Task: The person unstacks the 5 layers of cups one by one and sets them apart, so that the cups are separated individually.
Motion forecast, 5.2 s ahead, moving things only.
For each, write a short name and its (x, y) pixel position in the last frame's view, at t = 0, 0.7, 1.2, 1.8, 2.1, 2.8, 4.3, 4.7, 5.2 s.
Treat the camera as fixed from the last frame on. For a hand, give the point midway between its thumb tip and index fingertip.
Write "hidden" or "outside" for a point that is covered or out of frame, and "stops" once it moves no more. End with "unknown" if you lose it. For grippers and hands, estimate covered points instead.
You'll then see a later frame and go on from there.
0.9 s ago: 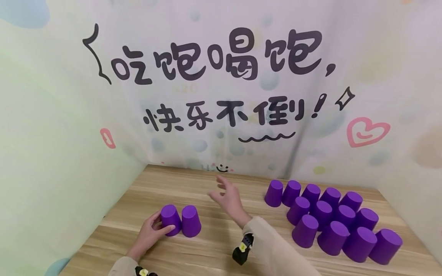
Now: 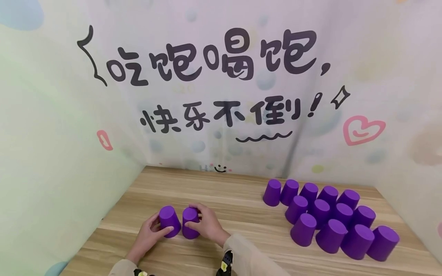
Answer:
purple cup: (191, 223) (237, 196) (271, 201) (276, 207) stops
purple cup: (169, 221) (169, 221) (169, 221) (169, 221) (169, 221) (169, 221) (184, 221) (222, 217) (262, 223)
left hand: (168, 218) (168, 218) (168, 218) (168, 218) (168, 218) (168, 218) (184, 218) (221, 212) (263, 219)
right hand: (187, 213) (233, 187) (268, 191) (275, 196) stops

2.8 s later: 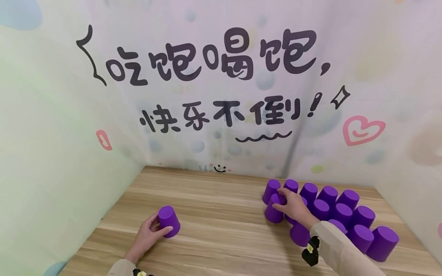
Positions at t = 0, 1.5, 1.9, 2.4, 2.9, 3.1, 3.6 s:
purple cup: (168, 221) (183, 221) (221, 217) (261, 223) (275, 227) (279, 226) (281, 226)
left hand: (167, 218) (183, 218) (221, 212) (263, 219) (277, 223) (281, 223) (283, 223)

